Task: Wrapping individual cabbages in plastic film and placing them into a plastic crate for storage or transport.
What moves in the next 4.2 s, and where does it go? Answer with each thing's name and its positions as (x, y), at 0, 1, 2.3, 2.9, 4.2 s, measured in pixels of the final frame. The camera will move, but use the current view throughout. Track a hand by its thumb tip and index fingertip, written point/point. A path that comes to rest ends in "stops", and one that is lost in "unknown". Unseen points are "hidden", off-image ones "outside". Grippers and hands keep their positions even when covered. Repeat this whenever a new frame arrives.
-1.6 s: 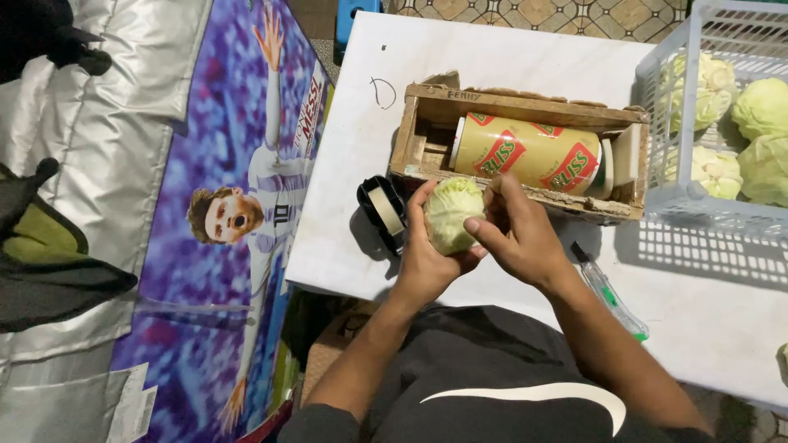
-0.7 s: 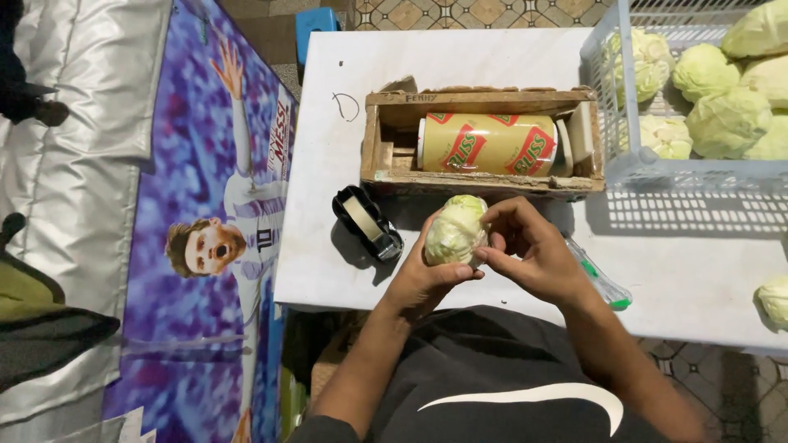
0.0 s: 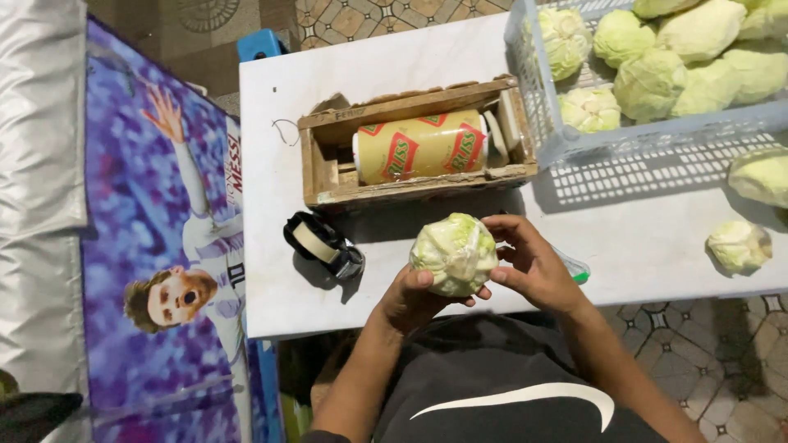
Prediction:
small film-wrapped cabbage: (453, 255) (712, 246) outside outside outside
left hand: (435, 274)/(472, 236) (726, 248)/(715, 230) outside outside outside
right hand: (486, 275)/(486, 220) (786, 263)/outside outside outside outside

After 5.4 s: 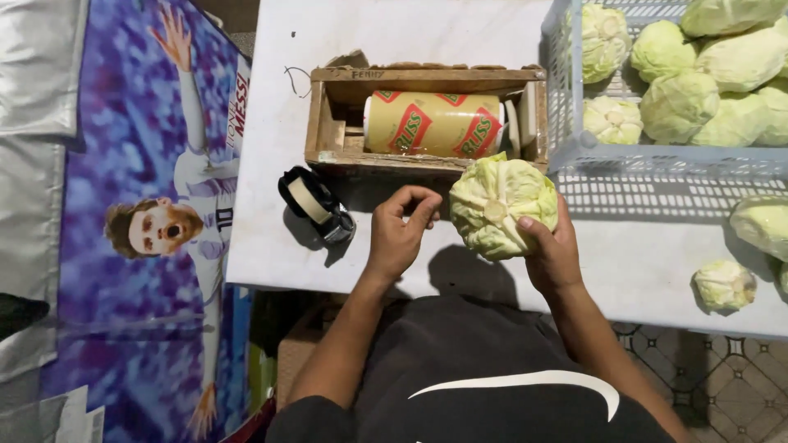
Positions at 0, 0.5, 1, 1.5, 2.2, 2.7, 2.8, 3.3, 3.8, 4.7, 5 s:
large pale green cabbage: (502, 207) (429, 225) (430, 225) (430, 225) (430, 225) (430, 225) (430, 225) (430, 225) (430, 225) (431, 224) (429, 230)
Bliss plastic film roll: (433, 124) (433, 124) (433, 124) (433, 124) (435, 124) (432, 120) (428, 120) (427, 117) (414, 113) stops
left hand: (437, 197)/(440, 201) (393, 239)/(391, 235) (386, 168)/(384, 148) (381, 149)/(380, 148) (376, 138)/(376, 138) (370, 129)/(373, 130) (366, 122)/(369, 124) (353, 96)/(364, 98) (452, 128)/(441, 85) (474, 102)/(472, 107) (476, 100)/(470, 112)
right hand: (522, 214)/(535, 184) (442, 220)/(449, 210) (460, 228)/(477, 200) (458, 161)/(467, 148) (439, 154)/(451, 147) (473, 145)/(479, 136) (480, 136)/(486, 129) (510, 122)/(507, 117) (489, 114)/(485, 103) (443, 220)/(462, 224) (443, 234)/(460, 222)

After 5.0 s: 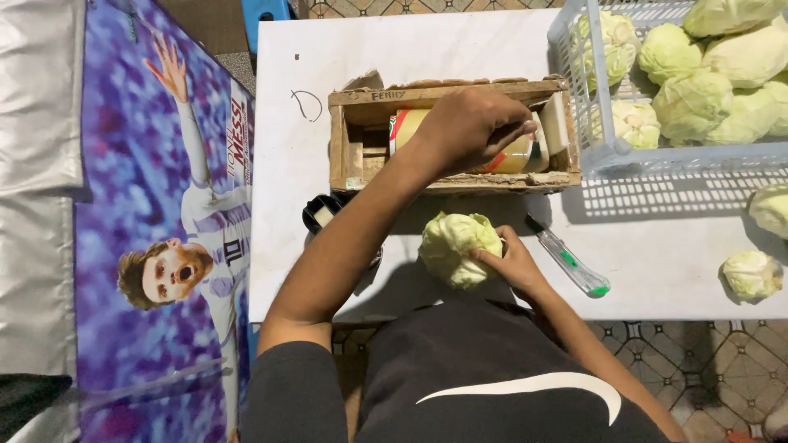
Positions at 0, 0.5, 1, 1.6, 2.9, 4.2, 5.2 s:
large pale green cabbage: (461, 249) (468, 207) (467, 197) hidden (471, 179) (475, 193) (474, 206)
left hand: (530, 123)/(522, 134) (533, 123)/(508, 133) (549, 102)/(514, 118) (542, 164)/(527, 162) (440, 281)/(451, 271) (424, 153)/(464, 180) (448, 199)/(462, 186)
right hand: (476, 251)/(489, 236) (503, 198)/(484, 174) (503, 182)/(479, 176) (506, 159)/(495, 170) (492, 170)/(494, 158) (486, 231)/(492, 178) (540, 235)/(557, 205)

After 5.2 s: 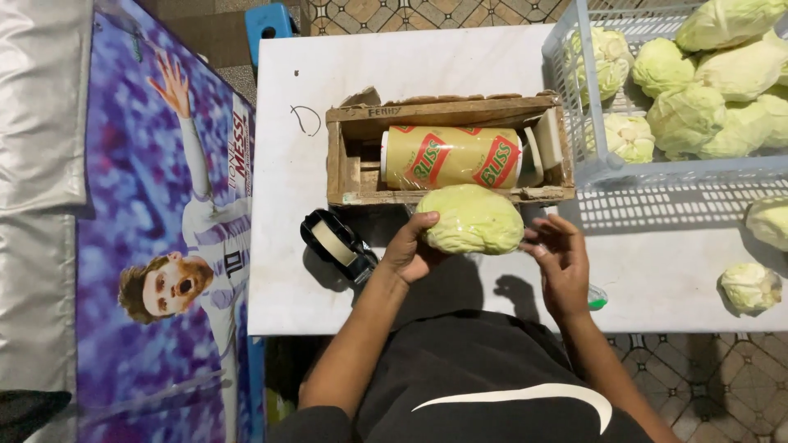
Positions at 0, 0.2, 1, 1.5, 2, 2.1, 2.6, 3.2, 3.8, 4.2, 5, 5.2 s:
large pale green cabbage: (469, 220) (468, 223) (456, 220) (454, 225) (446, 229) (447, 228) (445, 231) (451, 242) (445, 252) (442, 257) (446, 262) (447, 262)
clear and green utility knife: (592, 295) (592, 295) (592, 295) (592, 295) (592, 295) (592, 295) (592, 295) (592, 295) (557, 255) (578, 254) (426, 192) (445, 193)
left hand: (443, 214)/(458, 200) (442, 223)/(451, 204) (433, 245)/(429, 182) (426, 256)/(431, 204) (424, 259)/(441, 221) (428, 255)/(442, 219) (383, 238)/(375, 214) (431, 246)/(423, 225) (433, 259)/(420, 231) (432, 264)/(419, 232) (433, 262)/(423, 238) (422, 265)/(412, 240)
right hand: (536, 248)/(552, 218) (510, 263)/(496, 244) (495, 273)/(451, 278) (517, 206)/(448, 222) (491, 207)/(451, 220) (488, 211)/(452, 218) (470, 235)/(452, 213) (447, 277)/(457, 232) (548, 278)/(558, 257) (563, 275)/(573, 255) (454, 199)/(435, 188) (477, 196)/(460, 187)

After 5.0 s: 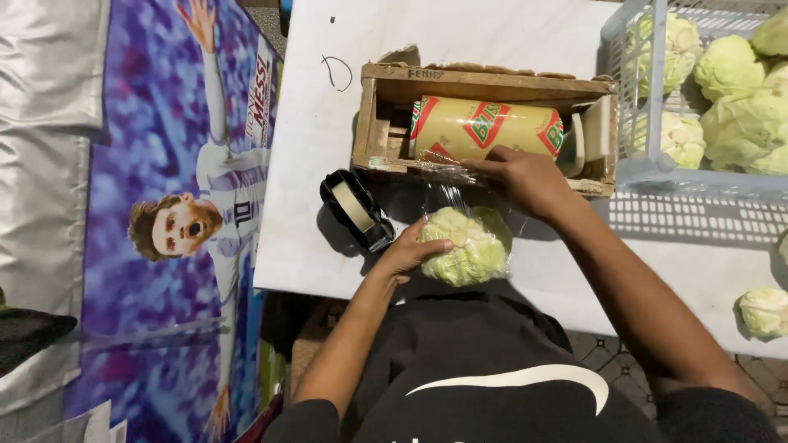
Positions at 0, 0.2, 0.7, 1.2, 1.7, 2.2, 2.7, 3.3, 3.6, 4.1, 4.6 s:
large pale green cabbage: (464, 245) (464, 245) (451, 246) (443, 277) (484, 243) (504, 248) (525, 263) (520, 307) (504, 306) (538, 271) (510, 297)
clear and green utility knife: (474, 169) (491, 173) (580, 190) (632, 240) (615, 264) stops
left hand: (451, 243)/(443, 217) (439, 245)/(431, 218) (439, 243)/(433, 218) (427, 278)/(428, 244) (467, 262)/(450, 214) (455, 207)/(466, 210) (465, 236)/(473, 200) (542, 272)/(535, 271) (504, 231)/(502, 233) (490, 253)/(523, 213) (487, 225)/(489, 222)
right hand: (486, 181)/(468, 167) (511, 181)/(494, 170) (611, 203)/(590, 185) (643, 265)/(632, 234) (535, 292)/(542, 237) (496, 265)/(514, 241) (518, 300)/(540, 232) (506, 333)/(508, 271) (516, 342)/(505, 281) (525, 314)/(548, 248) (526, 342)/(511, 274)

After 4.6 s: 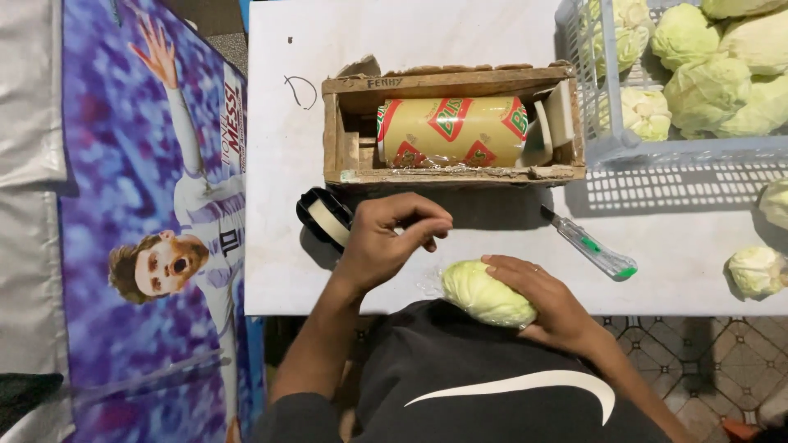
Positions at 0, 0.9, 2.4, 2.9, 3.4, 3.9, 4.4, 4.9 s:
large pale green cabbage: (489, 293) (498, 287) (491, 289) (493, 280) (502, 279) (498, 291) stops
left hand: (452, 226)/(454, 222) (483, 250)/(480, 247) (445, 261)/(448, 249) (457, 240)/(458, 244) (475, 298)/(465, 251) (473, 248)/(474, 246) (506, 291)/(493, 260) (510, 274)/(508, 271)
right hand: (509, 336)/(488, 269) (493, 323)/(503, 251) (491, 324)/(499, 265) (494, 321)/(505, 255) (507, 315)/(518, 253) (498, 328)/(505, 265) (493, 323)/(496, 266) (487, 320)/(491, 271)

